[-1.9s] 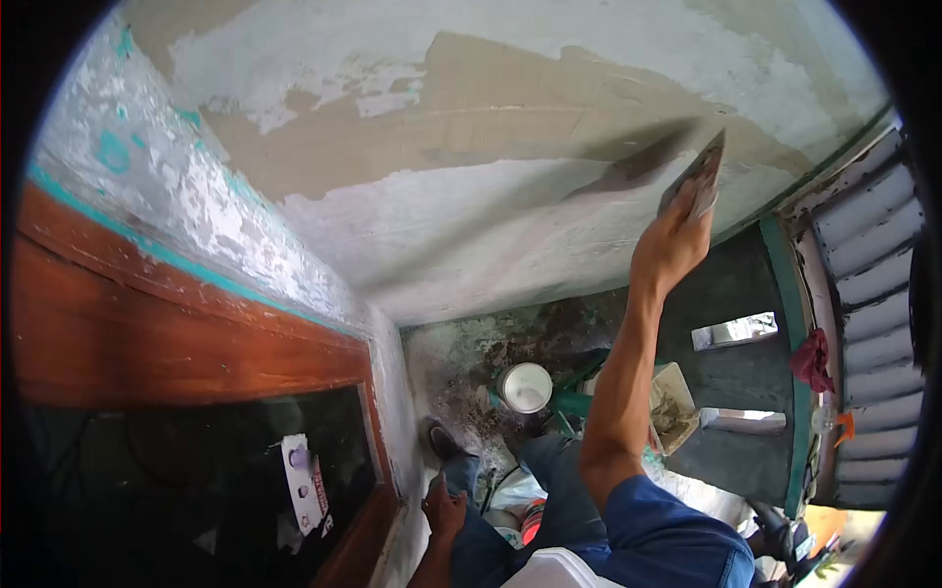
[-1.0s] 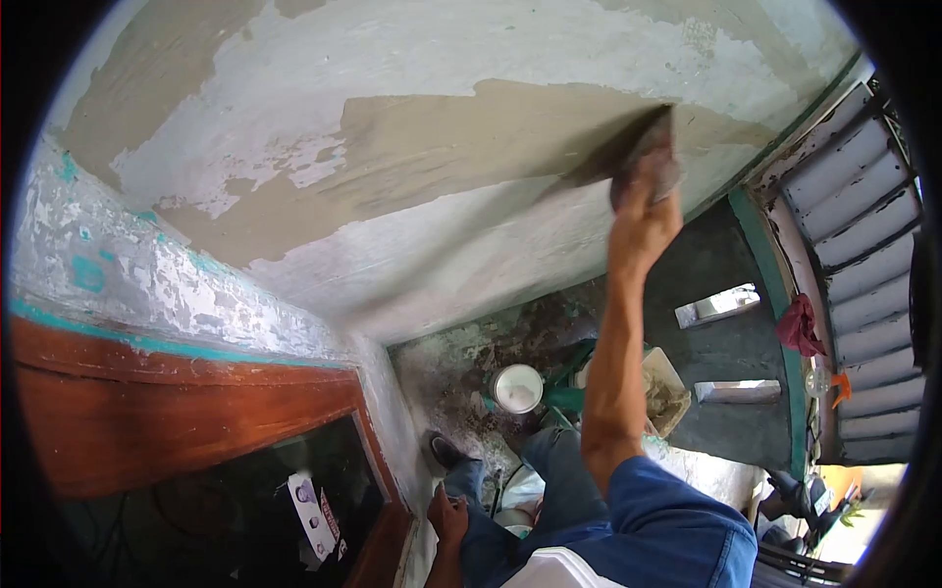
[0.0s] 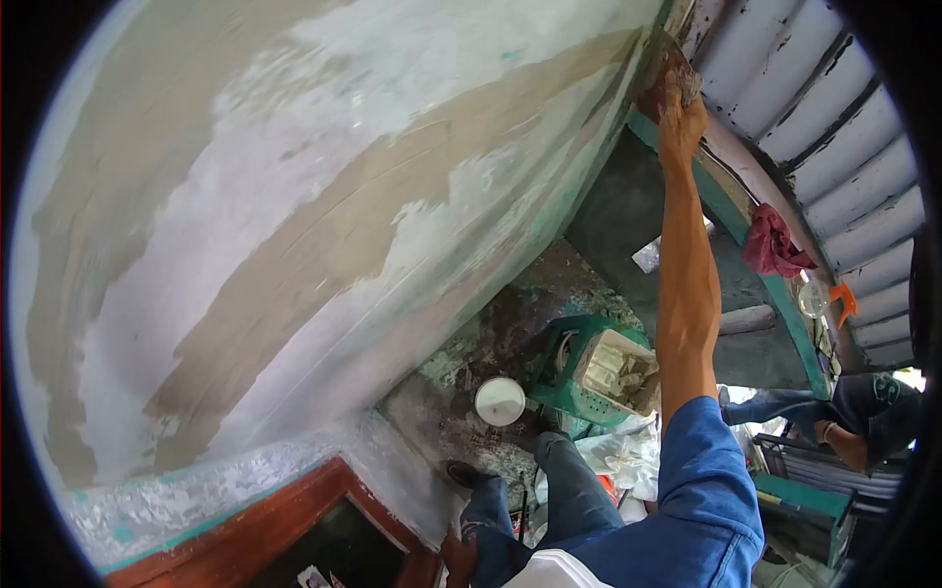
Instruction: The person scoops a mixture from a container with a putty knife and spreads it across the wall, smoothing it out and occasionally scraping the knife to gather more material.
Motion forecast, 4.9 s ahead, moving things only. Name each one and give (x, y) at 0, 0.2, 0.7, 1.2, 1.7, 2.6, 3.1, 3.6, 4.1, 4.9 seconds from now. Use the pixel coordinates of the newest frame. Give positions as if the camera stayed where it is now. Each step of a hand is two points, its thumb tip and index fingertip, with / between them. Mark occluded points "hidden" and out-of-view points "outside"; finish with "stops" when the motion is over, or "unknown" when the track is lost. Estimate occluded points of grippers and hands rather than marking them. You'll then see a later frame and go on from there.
red putty knife: (667, 76) (665, 63) (668, 76) (597, 71) (643, 56) (598, 124) (654, 55) (620, 115) (618, 46) (610, 65)
left hand: (474, 535)/(448, 524) (487, 522)/(460, 509) (498, 497)/(471, 480) (430, 429)/(414, 392) (337, 264)/(385, 202) (343, 276)/(378, 203) (348, 263)/(393, 200) (335, 271)/(391, 201) (343, 277)/(374, 209) (348, 259)/(393, 195)
right hand: (672, 76)/(668, 70) (674, 62)/(671, 57) (672, 78)/(668, 72) (597, 108)/(604, 77) (638, 82)/(645, 61) (610, 155)/(604, 126) (652, 76)/(657, 56) (631, 158)/(637, 121) (623, 80)/(622, 49) (613, 104)/(625, 68)

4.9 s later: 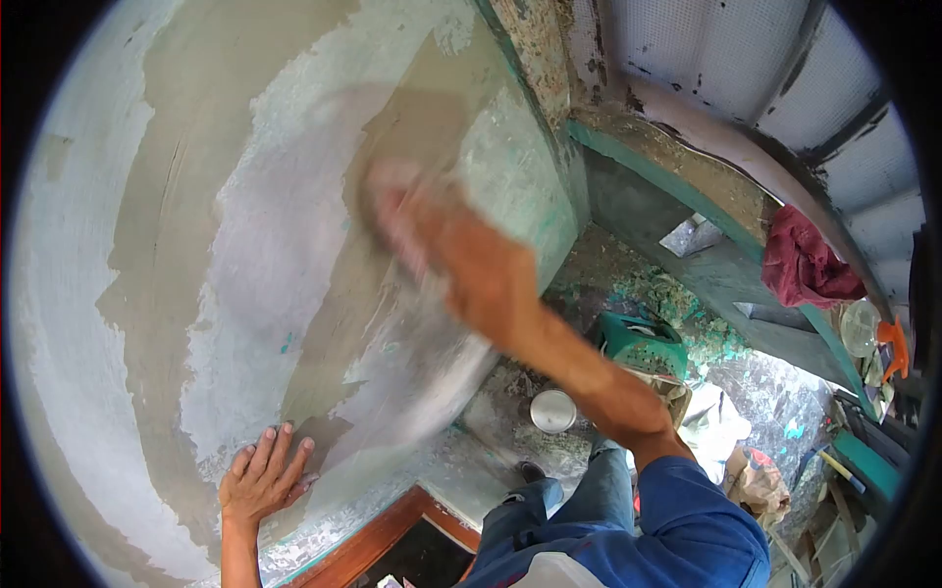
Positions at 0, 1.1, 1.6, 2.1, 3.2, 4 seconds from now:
red putty knife: (406, 213) (444, 138) (521, 100) (545, 118) (383, 269) (390, 386)
right hand: (442, 258)/(418, 214) (494, 160)/(473, 118) (515, 117)/(528, 102) (542, 149)/(542, 102) (399, 306)/(373, 275) (413, 417)/(389, 392)

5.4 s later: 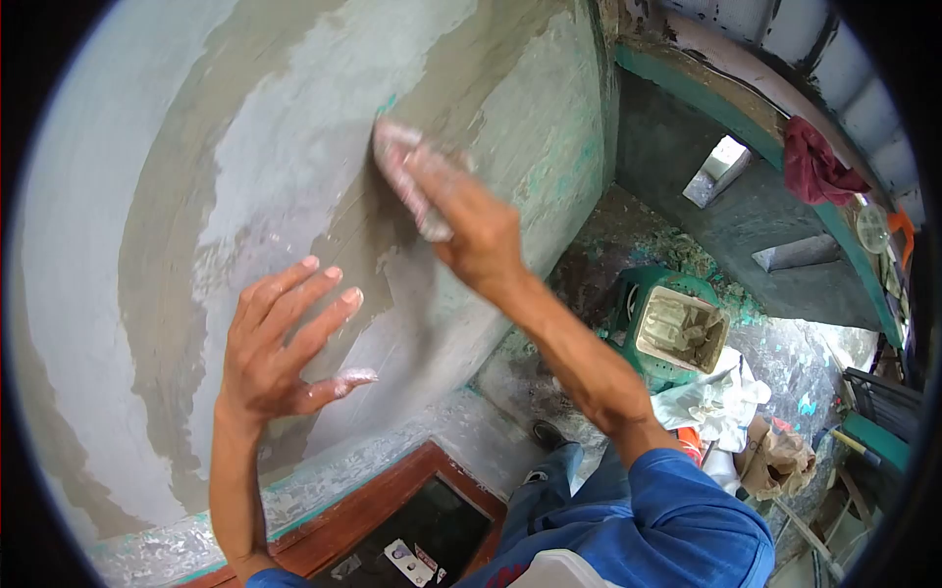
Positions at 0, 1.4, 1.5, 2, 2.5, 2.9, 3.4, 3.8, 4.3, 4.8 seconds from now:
red putty knife: (412, 173) (473, 239) (507, 210) (404, 194) (310, 444) (466, 267) (417, 416) (315, 492) (266, 486) (275, 436)
left hand: (361, 372)/(358, 305) (538, 499)/(517, 484) (536, 503)/(515, 491) (527, 501)/(503, 483) (531, 516)/(510, 500) (549, 507)/(527, 497) (576, 496)/(557, 486) (572, 489)/(555, 486) (573, 480)/(557, 483) (578, 477)/(558, 479)
right hand: (430, 215)/(411, 163) (493, 247)/(467, 234) (526, 224)/(507, 200) (413, 226)/(404, 187) (346, 457)/(311, 444) (465, 277)/(444, 256) (429, 411)/(423, 390) (348, 505)/(325, 504) (306, 489)/(292, 498) (322, 445)/(300, 448)

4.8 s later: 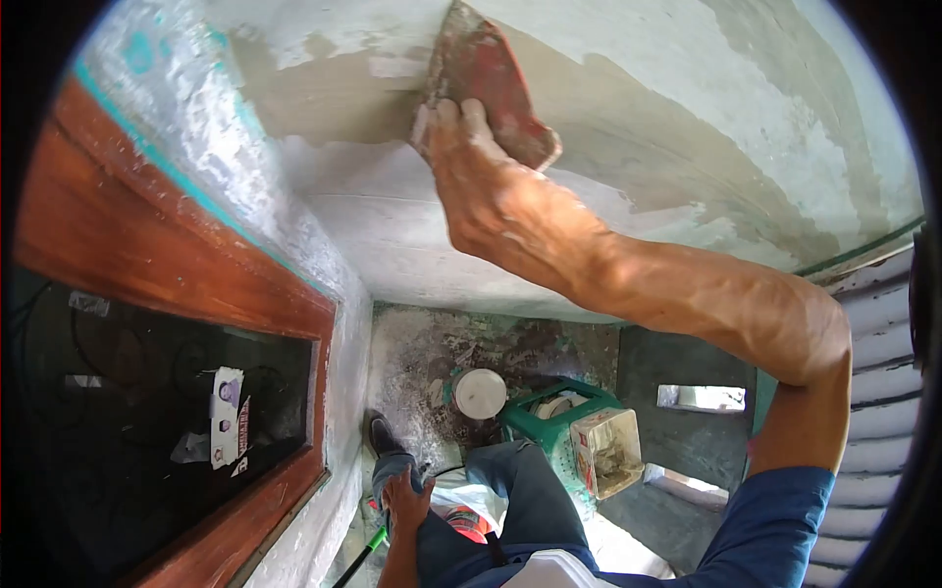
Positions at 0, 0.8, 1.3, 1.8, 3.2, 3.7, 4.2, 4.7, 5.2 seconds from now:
red putty knife: (483, 85) (778, 268) (799, 297) (782, 257) (877, 273) (870, 196) (884, 257) (879, 172) (882, 244)
left hand: (435, 483)/(407, 467) (472, 498)/(450, 474) (465, 465)/(442, 441) (447, 475)/(425, 449) (398, 489)/(374, 463) (399, 456)/(370, 422) (399, 467)/(368, 440) (374, 444)/(346, 413) (364, 455)/(335, 426)
right hand: (494, 179)/(460, 137) (760, 298)/(759, 268) (806, 300)/(800, 297) (770, 271)/(787, 255) (870, 277)/(883, 268) (849, 225)/(877, 207) (885, 257)/(879, 256) (860, 185)/(891, 182) (885, 245)/(880, 245)

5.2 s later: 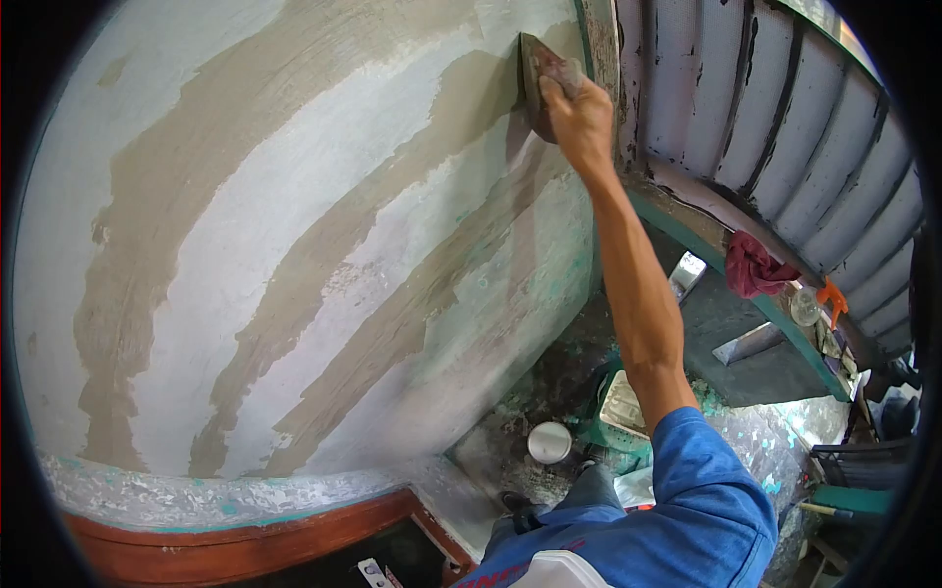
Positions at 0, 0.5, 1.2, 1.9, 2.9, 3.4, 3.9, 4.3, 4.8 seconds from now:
red putty knife: (545, 84) (296, 400) (330, 267) (290, 288) (491, 167) (316, 261) (545, 123) (603, 60) (567, 69)
left hand: (469, 550)/(449, 547) (470, 552)/(449, 547) (464, 558)/(449, 554) (470, 545)/(452, 536) (476, 543)/(456, 538) (472, 543)/(456, 537) (467, 544)/(448, 536) (479, 542)/(459, 540) (483, 530)/(462, 527)
right hand: (544, 82)/(549, 82) (316, 419)/(309, 403) (359, 289)/(315, 273) (302, 307)/(283, 282) (486, 170)/(489, 161) (325, 292)/(311, 261) (546, 121)/(546, 119) (597, 58)/(604, 66) (564, 66)/(564, 69)

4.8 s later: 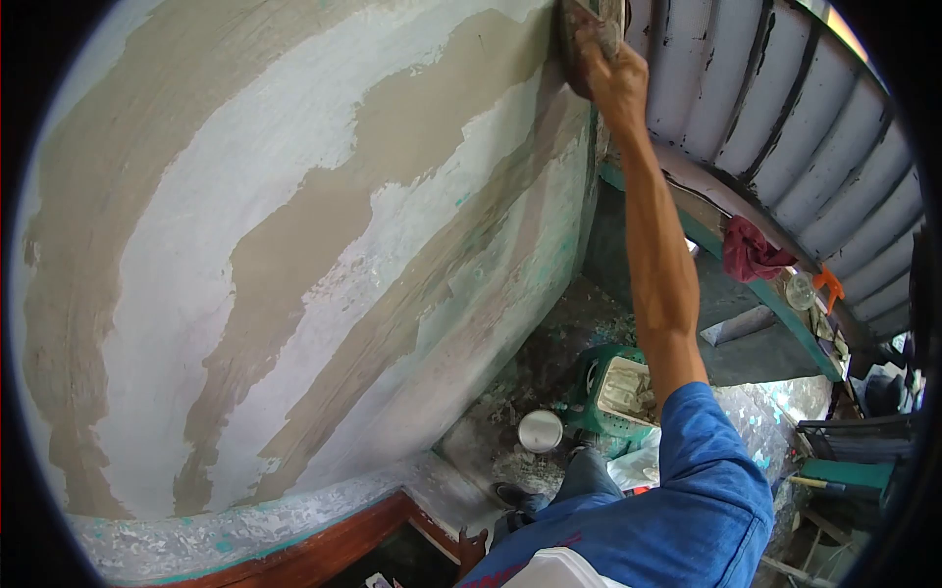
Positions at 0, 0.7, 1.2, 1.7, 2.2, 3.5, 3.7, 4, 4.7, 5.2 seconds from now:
red putty knife: (584, 41) (256, 334) (246, 525) (204, 448) (311, 402) (222, 495) (307, 523) (449, 229) (449, 479) (501, 436)
left hand: (486, 530)/(463, 528) (468, 525)/(448, 518) (476, 530)/(458, 525) (503, 533)/(483, 528) (500, 541)/(481, 536) (495, 537)/(477, 534) (488, 540)/(470, 538) (488, 543)/(469, 541) (483, 520)/(464, 519) (487, 541)/(495, 535)
right hand: (582, 37)/(579, 41) (279, 356)/(247, 335) (258, 537)/(243, 517) (237, 452)/(197, 461) (306, 409)/(289, 381) (259, 500)/(214, 498) (314, 527)/(300, 509) (450, 247)/(449, 221) (453, 466)/(445, 458) (506, 423)/(493, 411)

